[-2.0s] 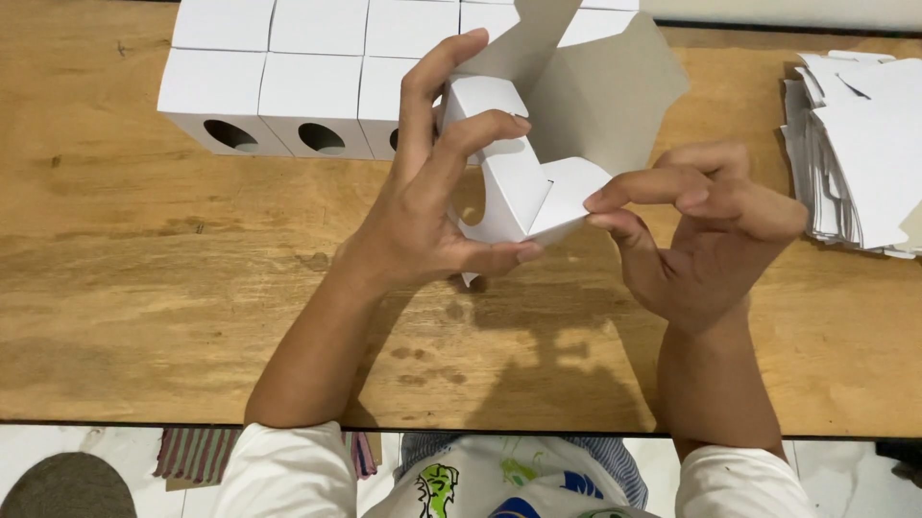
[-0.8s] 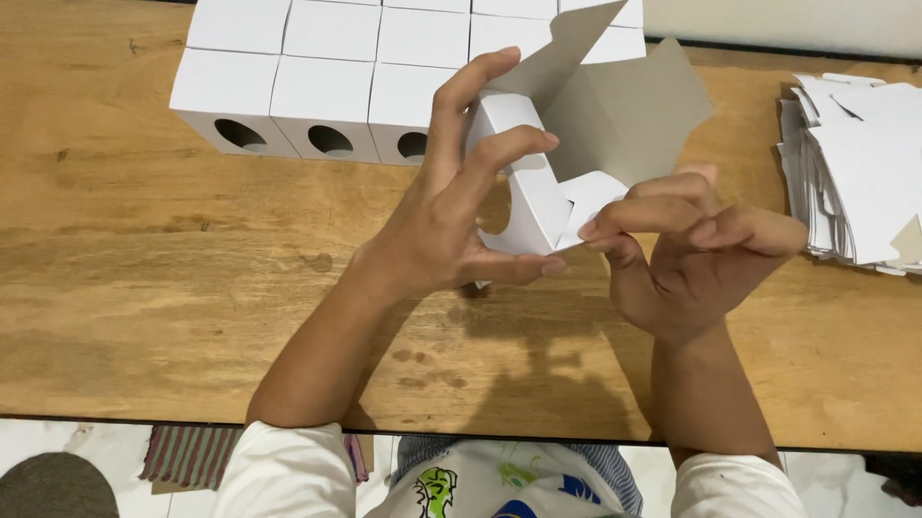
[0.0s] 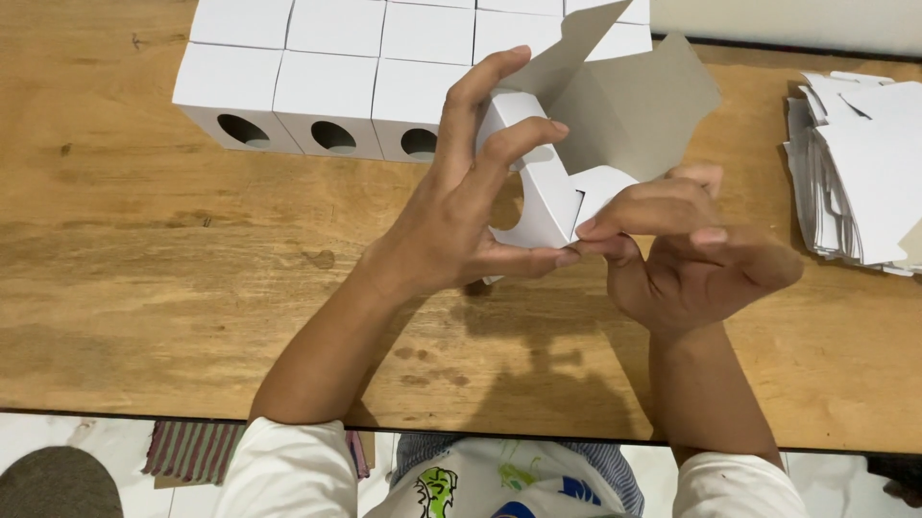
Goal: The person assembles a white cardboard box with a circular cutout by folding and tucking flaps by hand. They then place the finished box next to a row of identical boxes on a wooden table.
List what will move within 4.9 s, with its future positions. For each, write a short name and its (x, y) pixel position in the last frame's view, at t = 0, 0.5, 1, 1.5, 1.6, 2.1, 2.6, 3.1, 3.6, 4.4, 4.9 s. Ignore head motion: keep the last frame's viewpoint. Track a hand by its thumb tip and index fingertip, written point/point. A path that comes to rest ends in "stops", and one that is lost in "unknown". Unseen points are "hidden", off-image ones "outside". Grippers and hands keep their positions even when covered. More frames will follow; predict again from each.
white cardboard box with circular cutout: (571, 161) (565, 154) (566, 143) (558, 143) (553, 139) (553, 136) (566, 133) (543, 150) (533, 153) (533, 149) (578, 172)
left hand: (582, 254)/(565, 134) (571, 252)/(552, 126) (568, 257)/(533, 137) (563, 253)/(532, 140) (558, 251)/(522, 134) (561, 256)/(523, 131) (514, 167)/(541, 168) (510, 151)/(528, 149) (514, 143)/(527, 145) (492, 126)/(520, 124) (477, 279)/(448, 41)
right hand: (610, 209)/(697, 244) (602, 235)/(709, 230) (675, 180)/(679, 185) (698, 165)/(659, 183) (691, 152)/(670, 176) (658, 210)/(703, 163) (633, 204)/(684, 142) (615, 209)/(658, 147) (600, 237)/(625, 166) (586, 230)/(617, 167) (666, 226)/(678, 148)

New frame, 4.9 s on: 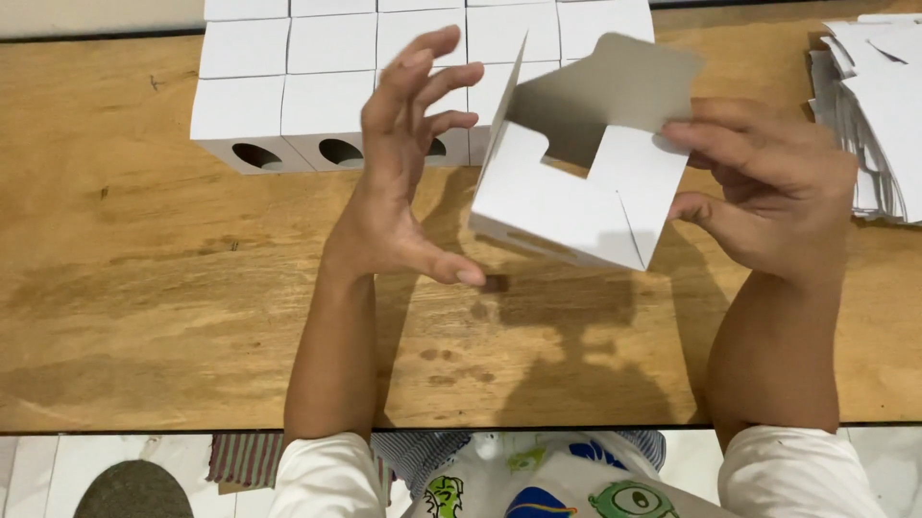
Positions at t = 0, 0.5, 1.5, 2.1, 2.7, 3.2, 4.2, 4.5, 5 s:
white cardboard box with circular cutout: (576, 165) (556, 131) (551, 185) (529, 128) (541, 134) (540, 128) (575, 171) (571, 171) (546, 167)
left hand: (482, 283)/(423, 62) (570, 188)/(452, 48) (527, 293)/(485, 62) (555, 227)/(437, 40) (579, 250)/(445, 62) (587, 247)/(460, 70) (567, 326)/(504, 133) (579, 319)/(521, 151) (568, 281)/(471, 79)
right hand: (670, 211)/(677, 130) (650, 175)/(698, 71) (598, 291)/(613, 138) (592, 216)/(628, 203) (582, 195)/(554, 174) (583, 218)/(559, 186) (631, 289)/(679, 158) (609, 257)/(669, 172) (634, 249)/(622, 181)

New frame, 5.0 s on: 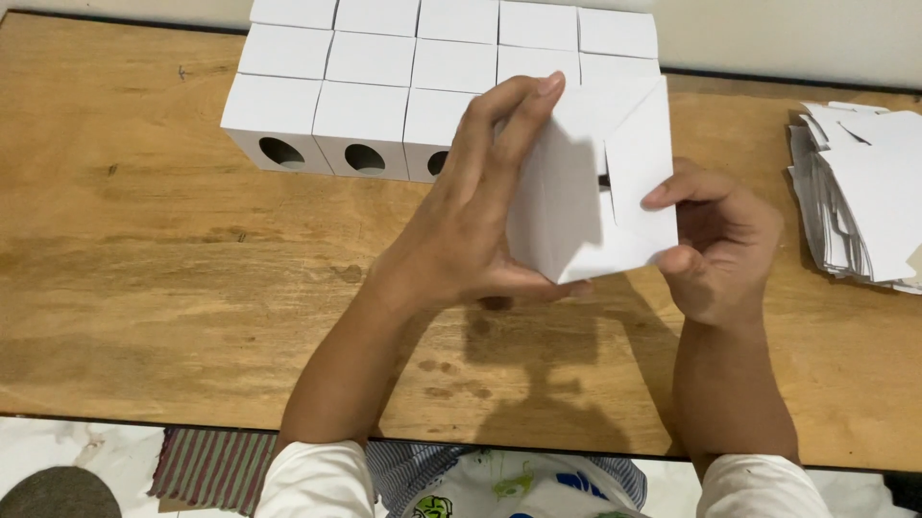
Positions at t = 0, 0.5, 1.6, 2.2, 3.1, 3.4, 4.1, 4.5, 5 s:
white cardboard box with circular cutout: (594, 180) (575, 174) (589, 182) (597, 178) (600, 180) (605, 181) (609, 180) (605, 179) (594, 172)
left hand: (599, 289)/(551, 89) (579, 248)/(516, 54) (600, 255)/(540, 65) (609, 254)/(546, 67) (615, 261)/(547, 68) (621, 263)/(557, 72) (626, 268)/(559, 79) (622, 268)/(554, 91) (601, 250)/(526, 74)
right hand: (669, 262)/(654, 204) (645, 221)/(657, 199) (657, 231)/(653, 209) (666, 228)/(658, 210) (669, 233)/(659, 212) (667, 233)/(655, 216) (637, 240)/(625, 223) (610, 246)/(599, 230) (665, 212)/(669, 197)

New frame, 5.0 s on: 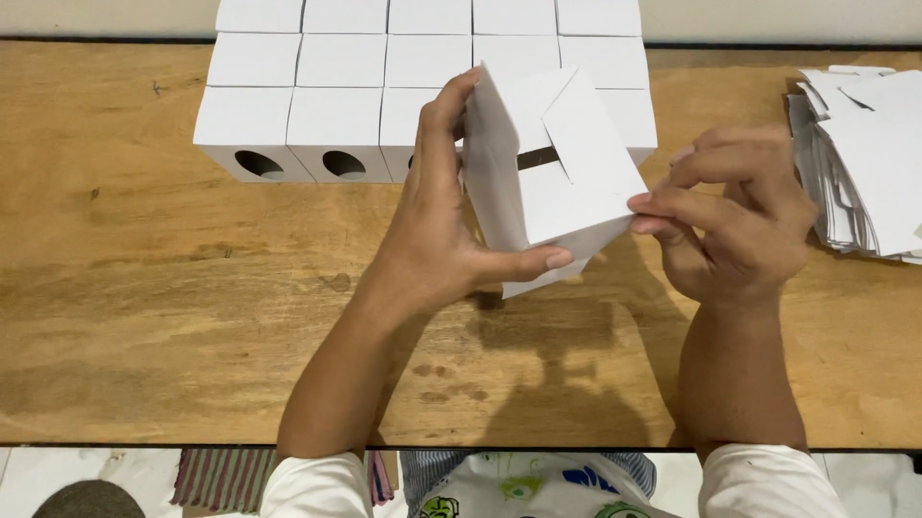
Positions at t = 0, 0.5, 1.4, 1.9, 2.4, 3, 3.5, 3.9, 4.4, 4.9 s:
white cardboard box with circular cutout: (559, 176) (551, 168) (583, 144) (581, 150) (556, 99) (565, 99) (573, 102) (570, 98) stops
left hand: (569, 259)/(478, 79) (565, 277)/(474, 71) (468, 186)/(447, 132) (496, 213)/(467, 94) (494, 190)/(415, 60) (540, 225)/(433, 87) (522, 192)/(454, 101) (519, 189)/(454, 96) (532, 195)/(432, 81) (532, 186)/(450, 88)
right hand: (637, 213)/(641, 196) (625, 245)/(624, 201) (669, 159)/(728, 70) (679, 158)/(715, 77) (657, 247)/(687, 89) (616, 192)/(684, 114) (596, 172)/(669, 128) (598, 165)/(670, 128) (593, 194)/(690, 107) (590, 182)/(689, 115)

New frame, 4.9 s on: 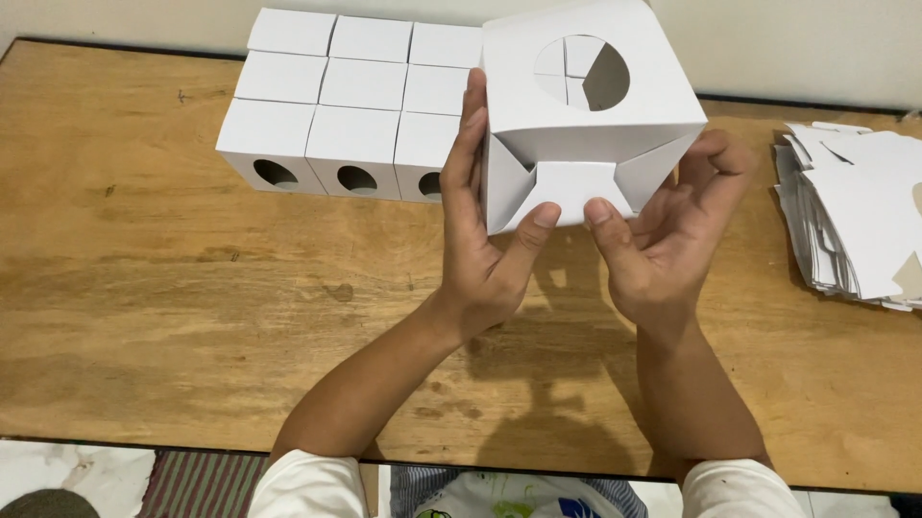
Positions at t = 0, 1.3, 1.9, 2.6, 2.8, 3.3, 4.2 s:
white cardboard box with circular cutout: (588, 122) (597, 153) (564, 185) (572, 194) (567, 187) (574, 189) (583, 189)
left hand: (548, 202)/(481, 109) (553, 223)/(499, 93) (536, 218)/(525, 149) (555, 228)/(564, 184) (554, 214)/(556, 182) (556, 216)/(560, 193) (586, 229)/(581, 200)
right hand: (600, 203)/(692, 147) (604, 242)/(675, 113) (666, 232)/(681, 162) (658, 201)/(655, 178) (658, 190)/(644, 174) (661, 187)/(648, 181) (645, 197)/(637, 197)

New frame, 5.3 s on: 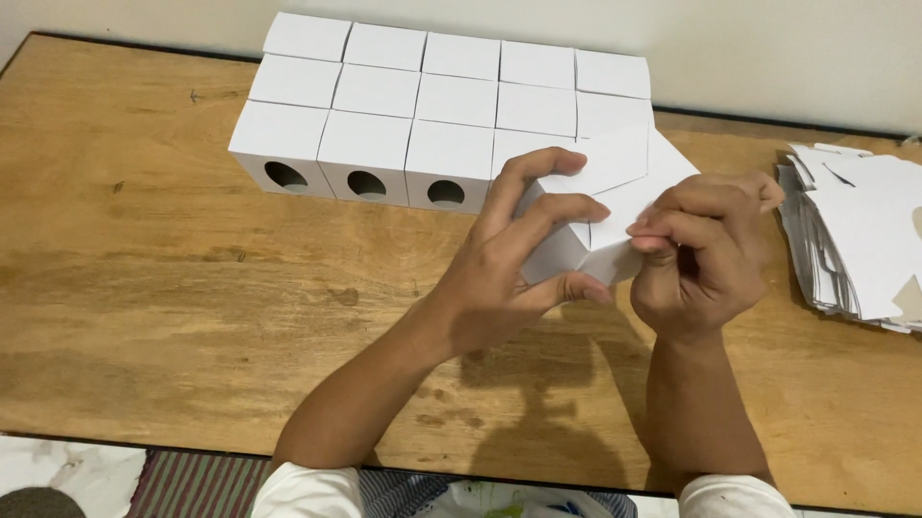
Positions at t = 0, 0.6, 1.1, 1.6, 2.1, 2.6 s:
white cardboard box with circular cutout: (602, 209) (603, 210) (582, 207) (585, 211) (607, 204) (563, 231)
left hand: (609, 288)/(602, 218) (610, 286)/(594, 196) (573, 266)/(575, 212) (552, 256)/(551, 213) (555, 273)/(545, 182) (467, 131)/(489, 132)
right hand: (654, 221)/(638, 232) (608, 237)/(599, 247) (648, 221)/(650, 212) (682, 233)/(691, 190) (689, 236)/(678, 139) (664, 346)/(627, 159)

